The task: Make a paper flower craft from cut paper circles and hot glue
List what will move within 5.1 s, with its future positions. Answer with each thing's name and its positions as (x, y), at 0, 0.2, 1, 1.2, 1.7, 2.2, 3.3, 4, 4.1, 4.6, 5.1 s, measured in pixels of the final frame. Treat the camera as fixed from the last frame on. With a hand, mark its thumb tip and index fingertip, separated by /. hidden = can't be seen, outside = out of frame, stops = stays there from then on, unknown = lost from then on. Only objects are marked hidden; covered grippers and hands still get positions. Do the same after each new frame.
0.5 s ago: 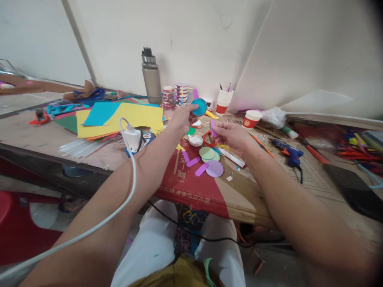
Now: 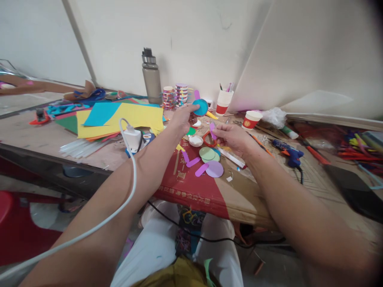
teal round flower base: (200, 108) (202, 107) (209, 112) (210, 113) (213, 113) (212, 114) (214, 112) (182, 79) (183, 80) (189, 86) (179, 76)
purple paper petal: (213, 130) (213, 129) (214, 125) (215, 126) (216, 125) (215, 125) (217, 124) (190, 89) (191, 90) (197, 95) (188, 86)
lavender paper circle: (214, 169) (214, 169) (214, 169) (214, 169) (214, 169) (214, 169) (214, 169) (214, 169) (214, 169) (221, 161) (224, 167)
left hand: (199, 105)/(194, 106) (201, 106)/(195, 107) (212, 111)/(205, 111) (215, 112)/(206, 112) (218, 111)/(209, 113) (220, 116)/(210, 114) (221, 114)/(211, 109) (182, 77)/(182, 82) (181, 77)/(182, 82) (190, 85)/(189, 88) (179, 75)/(179, 80)
right hand: (209, 131)/(214, 136) (209, 131)/(215, 136) (211, 123)/(216, 131) (212, 124)/(216, 131) (212, 124)/(217, 131) (216, 117)/(217, 130) (215, 121)/(218, 130) (207, 151)/(202, 145) (211, 167)/(198, 151) (223, 165)/(206, 154) (208, 158)/(199, 150)

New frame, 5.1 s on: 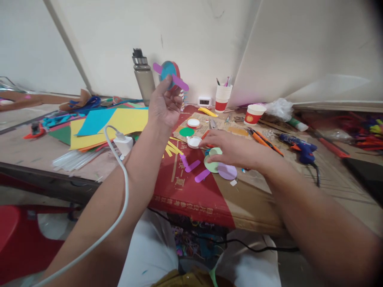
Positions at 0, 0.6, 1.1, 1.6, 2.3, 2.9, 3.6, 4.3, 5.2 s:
teal round flower base: (170, 74) (182, 81) (187, 89) (187, 94) (185, 92) (183, 98) (181, 97) (204, 109) (217, 117)
purple paper petal: (181, 84) (193, 90) (197, 100) (197, 103) (195, 101) (193, 104) (190, 104) (211, 122) (219, 129)
lavender paper circle: (227, 171) (227, 171) (231, 170) (227, 164) (233, 173) stops
light green paper circle: (211, 163) (212, 163) (215, 162) (219, 159) (221, 169) (218, 169) stops
light green paper circle: (216, 153) (216, 155) (223, 155) hidden hidden (233, 155) (229, 164) stops
left hand: (169, 73)/(171, 79) (182, 80)/(183, 84) (191, 89)/(183, 89) (191, 93)/(184, 96) (189, 90)/(181, 93) (186, 96)/(181, 99) (183, 96)/(178, 99) (210, 110)/(201, 109) (220, 119)/(213, 115)
right hand: (209, 161)/(199, 153) (212, 161)/(198, 154) (225, 166)/(210, 159) (225, 157)/(221, 158) (230, 167)/(222, 166) (217, 143)/(215, 142) (226, 157)/(222, 152) (220, 120)/(221, 120) (218, 124)/(218, 127)

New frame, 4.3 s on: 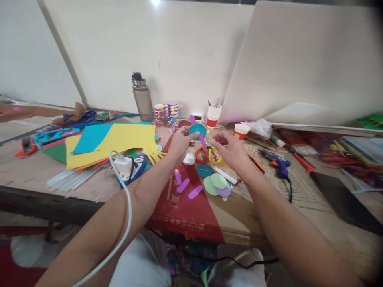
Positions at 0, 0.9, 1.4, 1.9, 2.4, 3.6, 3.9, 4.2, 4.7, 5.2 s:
teal round flower base: (198, 132) (209, 139) (211, 136) (213, 134) (220, 129) (194, 128) (192, 128) (190, 126) (189, 125) (185, 125)
purple paper petal: (203, 143) (209, 150) (212, 148) (214, 147) (220, 143) (204, 139) (203, 138) (200, 135) (199, 135) (196, 134)
short red and white paper cup: (241, 132) (241, 132) (241, 132) (241, 132) (241, 132) hidden hidden (235, 115) (248, 127) (247, 130)
left hand: (203, 134)/(195, 131) (211, 142)/(206, 137) (211, 137)/(210, 141) (203, 126)/(205, 134) (197, 120)/(200, 130) (201, 130)/(194, 131) (201, 129)/(193, 131) (198, 128)/(191, 129) (198, 127)/(190, 129) (194, 127)/(185, 127)
right hand: (211, 143)/(213, 142) (210, 145)/(210, 147) (212, 140)/(214, 143) (213, 140)/(216, 143) (219, 133)/(221, 138) unknown

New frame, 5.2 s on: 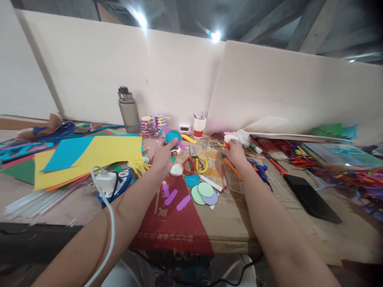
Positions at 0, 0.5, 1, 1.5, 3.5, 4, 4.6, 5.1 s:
teal round flower base: (173, 138) (165, 135) (185, 146) (189, 146) (186, 146) stops
purple paper petal: (183, 147) (175, 143) (189, 157) (193, 157) (217, 171) stops
blue hot glue gun: (260, 167) (260, 167) (260, 167) (260, 167) hidden (237, 132) (212, 153) (210, 153)
left hand: (181, 139)/(173, 140) (173, 136)/(166, 139) (190, 147)/(185, 149) (192, 146)/(189, 148) (188, 145)/(185, 148) (185, 144)/(182, 145) (186, 145)/(183, 147) (186, 146)/(183, 149)
right hand: (226, 149)/(227, 144) (228, 146)/(226, 142) (197, 151)/(196, 149) (192, 157)/(194, 155) unknown

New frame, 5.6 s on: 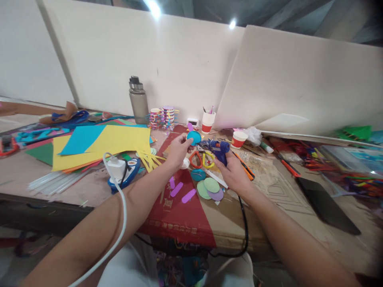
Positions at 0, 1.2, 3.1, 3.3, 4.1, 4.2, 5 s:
purple paper petal: (224, 167) (224, 167) (224, 167) (224, 167) (224, 166) (223, 167) (227, 152)
blue hot glue gun: (218, 148) (218, 149) hidden (269, 157) (265, 168) stops

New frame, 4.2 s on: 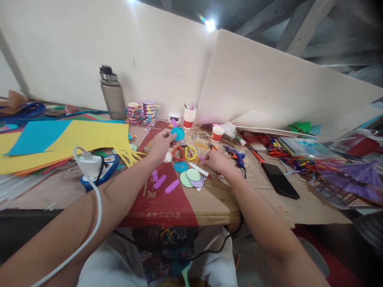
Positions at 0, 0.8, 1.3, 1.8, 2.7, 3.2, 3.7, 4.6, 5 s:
purple paper petal: (203, 159) (205, 145) (181, 138) (184, 140) (186, 146) stops
left hand: (179, 135)/(175, 137) (179, 134)/(176, 135) (177, 133)/(174, 134) (182, 135)/(177, 134) (185, 138)/(179, 136) (182, 138)/(177, 136) (185, 137)/(179, 137) stops
right hand: (202, 163)/(206, 165) (202, 144)/(203, 146) (182, 139)/(187, 144) (183, 139)/(187, 144) (183, 142)/(187, 148) (183, 140)/(184, 145) (183, 144)/(186, 149) stops

